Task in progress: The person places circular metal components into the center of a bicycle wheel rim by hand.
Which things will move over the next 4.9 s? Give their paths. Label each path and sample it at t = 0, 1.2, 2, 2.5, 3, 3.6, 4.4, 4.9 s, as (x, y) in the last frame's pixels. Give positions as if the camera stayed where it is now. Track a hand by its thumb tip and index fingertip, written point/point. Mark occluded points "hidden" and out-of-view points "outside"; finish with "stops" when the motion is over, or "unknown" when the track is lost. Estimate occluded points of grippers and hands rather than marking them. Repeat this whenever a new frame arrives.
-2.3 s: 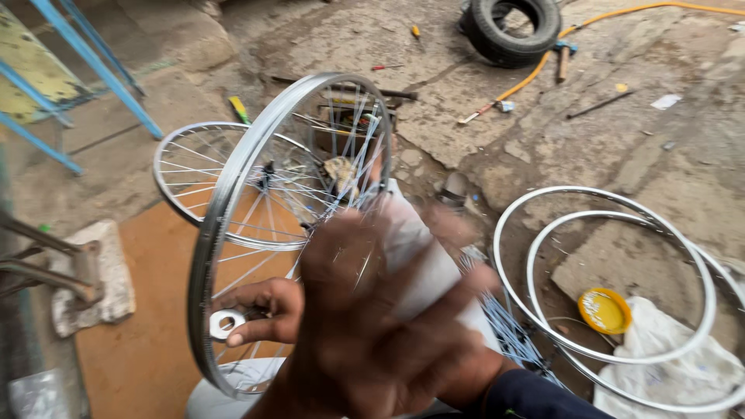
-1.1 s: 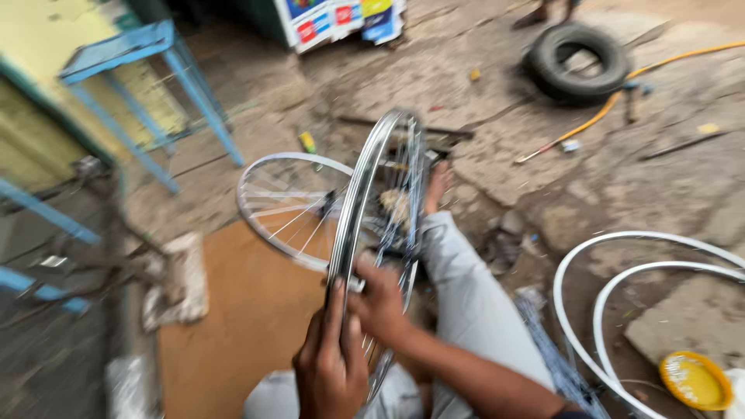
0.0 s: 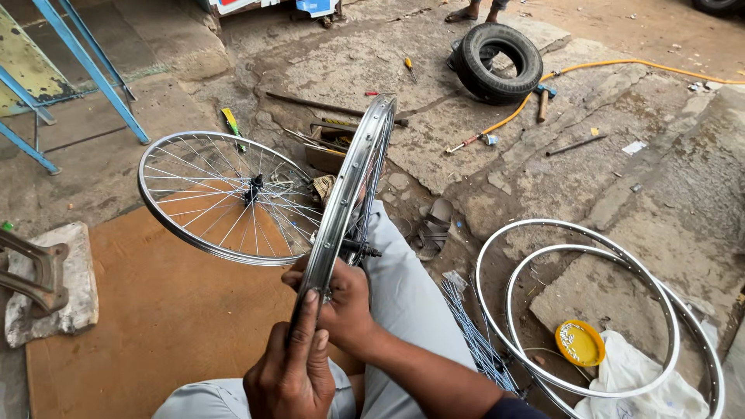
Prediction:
chrome spoked bicycle wheel: (346, 239) (291, 218) (255, 240) (285, 228) (276, 233) (273, 233) (286, 241) (256, 209)
round metal spoke wrench: hidden (223, 304) (189, 308) (243, 235) (234, 231) (212, 277) (228, 289) (168, 262)
left hand: (316, 329)/(306, 292) (200, 348)/(193, 318) (198, 364)/(172, 339) (224, 323)/(204, 272) (196, 341)/(178, 285) (178, 313)/(189, 295) (215, 324)/(201, 279) (436, 409)/(443, 347)
right hand: (295, 286)/(302, 266) (226, 333)/(218, 301) (186, 333)/(182, 283) (239, 216)/(228, 234) (246, 241)/(229, 231) (229, 279)/(209, 275) (216, 303)/(206, 276) (167, 278)/(167, 265)

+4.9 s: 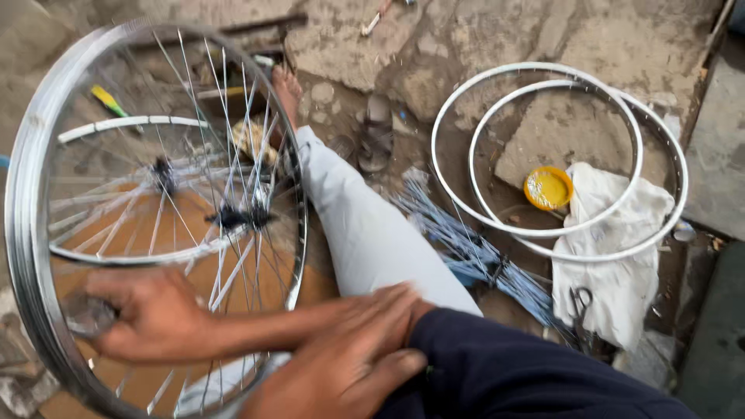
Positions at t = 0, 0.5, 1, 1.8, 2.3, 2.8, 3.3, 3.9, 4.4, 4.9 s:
chrome spoked bicycle wheel: (169, 219) (205, 242) (191, 242) (215, 223) (205, 245) (175, 242) (171, 237) (209, 235) (220, 232) (229, 232)
round metal spoke wrench: (88, 314) (133, 324) (135, 325) (143, 325) (105, 338) (114, 332) (147, 323) (167, 339) (178, 301) (181, 289)
left hand: (414, 365)/(411, 297) (409, 212)/(330, 149) (139, 366)/(105, 340) (114, 381)/(92, 347) (96, 391)/(79, 357) (116, 381)/(91, 350) (155, 370)/(120, 347) (166, 382)/(140, 352) (205, 373)/(150, 354) (214, 377)/(164, 370)
right hand: (95, 330)/(90, 317) (117, 345)/(119, 334) (134, 342)/(115, 312) (134, 347)/(117, 319) (120, 354)/(93, 318) (129, 348)/(104, 309) (131, 338)/(149, 322) (165, 363)/(147, 339) (172, 315)/(184, 297) (190, 281)/(166, 289)

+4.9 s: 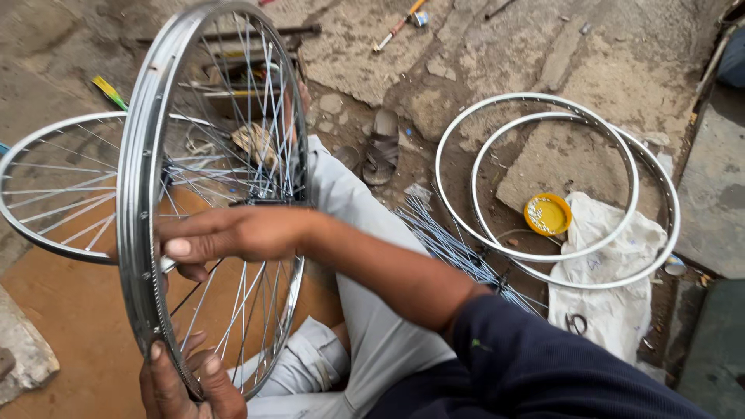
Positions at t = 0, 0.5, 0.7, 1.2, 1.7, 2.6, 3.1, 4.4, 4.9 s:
chrome spoked bicycle wheel: (219, 200) (209, 211) (208, 218) (198, 217) (193, 214) (197, 202) (202, 215) (197, 229) (196, 226)
round metal spoke wrench: (168, 261) (159, 250) (172, 249) (149, 301) (160, 298) (172, 272) (164, 291) (119, 311) (148, 276)
left hand: (203, 355)/(149, 348) (191, 360)/(139, 349) (189, 345)/(136, 326) (158, 361)/(124, 327) (156, 352)/(130, 323) (166, 336)/(81, 330) (134, 351)/(111, 321) (116, 375)/(87, 340) (156, 347)/(80, 332)
right hand: (179, 252)/(149, 261) (177, 252)/(156, 249) (188, 254)/(167, 236) (156, 299)/(141, 302) (159, 323)/(143, 294) (188, 299)/(157, 260) (166, 304)/(147, 279) (131, 349)/(124, 304) (154, 313)/(138, 275)

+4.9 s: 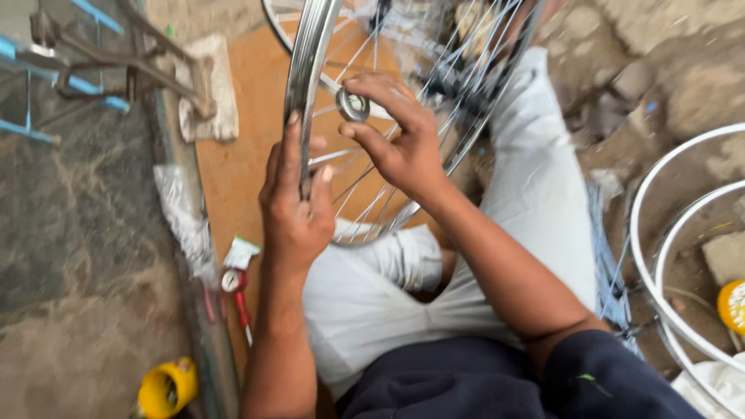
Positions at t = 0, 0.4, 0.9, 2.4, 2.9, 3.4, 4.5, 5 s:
chrome spoked bicycle wheel: (413, 81) (396, 58) (407, 52) (421, 85) (409, 97) (405, 93) (431, 79) (431, 85)
round metal spoke wrench: (353, 104) (301, 110) (303, 127) (360, 152) (331, 148) (302, 142) (348, 149) (350, 152)
left hand: (323, 167)/(289, 118) (295, 167)/(271, 124) (292, 174)/(259, 136) (355, 188)/(336, 145) (319, 186)/(303, 148) (295, 189)/(280, 148) (334, 198)/(315, 156) (341, 197)/(327, 156)
right hand: (339, 139)/(347, 97) (322, 115)/(307, 102) (318, 129)/(294, 117) (346, 168)/(332, 125) (327, 166)/(324, 124) (306, 180)/(304, 122) (353, 165)/(356, 134) (359, 203)/(342, 164)

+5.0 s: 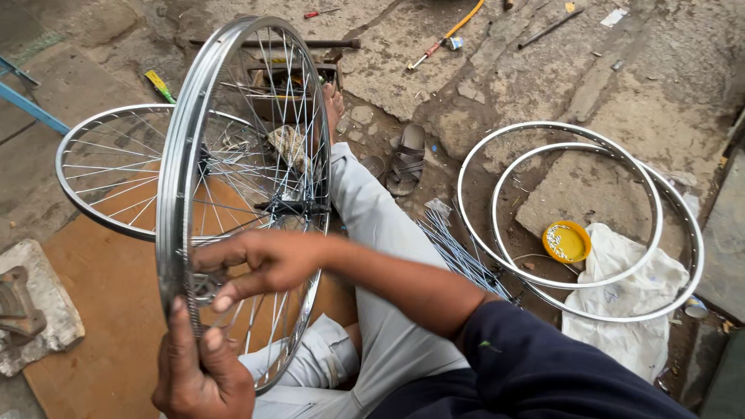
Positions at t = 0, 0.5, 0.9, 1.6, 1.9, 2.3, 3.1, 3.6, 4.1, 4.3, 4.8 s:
chrome spoked bicycle wheel: (250, 207) (270, 213) (262, 213) (261, 208) (261, 201) (235, 212) (237, 197) (271, 207) (255, 205) (252, 203) (259, 210)
round metal spoke wrench: (205, 286) (223, 282) (221, 286) (212, 290) (217, 301) (181, 278) (195, 234) (227, 276) (221, 304) (215, 293) (226, 304)
left hand: (211, 329)/(181, 300) (226, 326)/(200, 295) (224, 329)/(198, 301) (214, 342)/(181, 312) (223, 338)/(194, 315) (196, 329)/(160, 307) (215, 338)/(172, 317) (223, 319)/(190, 287) (217, 346)/(182, 320) (196, 319)/(201, 296) (222, 344)/(192, 308)
right hand: (233, 326)/(202, 300) (241, 302)/(214, 295) (239, 314)/(219, 303) (228, 308)/(202, 299) (203, 314)/(202, 285) (194, 325)/(179, 301) (214, 260)/(212, 246) (236, 291)/(227, 273) (213, 319)/(196, 276) (233, 326)/(212, 284) (239, 324)/(209, 311)

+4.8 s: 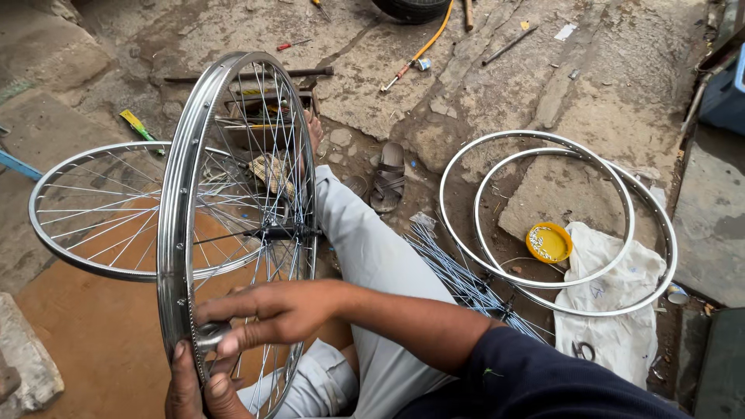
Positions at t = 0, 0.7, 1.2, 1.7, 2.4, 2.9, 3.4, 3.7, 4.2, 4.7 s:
chrome spoked bicycle wheel: (242, 235) (235, 227) (252, 221) (231, 227) (209, 230) (240, 233) (241, 230) (219, 253) (206, 268) (202, 251)
round metal spoke wrench: (211, 335) (202, 339) (244, 318) (218, 329) (197, 317) (247, 313) (201, 330) (142, 349) (133, 338) (151, 318)
left hand: (208, 379)/(175, 343) (205, 387)/(161, 354) (241, 381)/(211, 348) (226, 384)/(182, 356) (216, 373)/(179, 343) (242, 364)/(217, 336) (192, 379)/(171, 347) (140, 402)/(128, 364) (132, 399)/(106, 365) (157, 378)/(131, 345)
right hand: (226, 355)/(193, 344) (206, 355)/(193, 320) (223, 328)/(236, 305) (202, 333)/(197, 298) (207, 355)/(184, 320) (219, 320)/(230, 299) (176, 350)/(175, 308) (158, 370)/(142, 349) (129, 368)/(123, 332) (169, 334)/(138, 310)

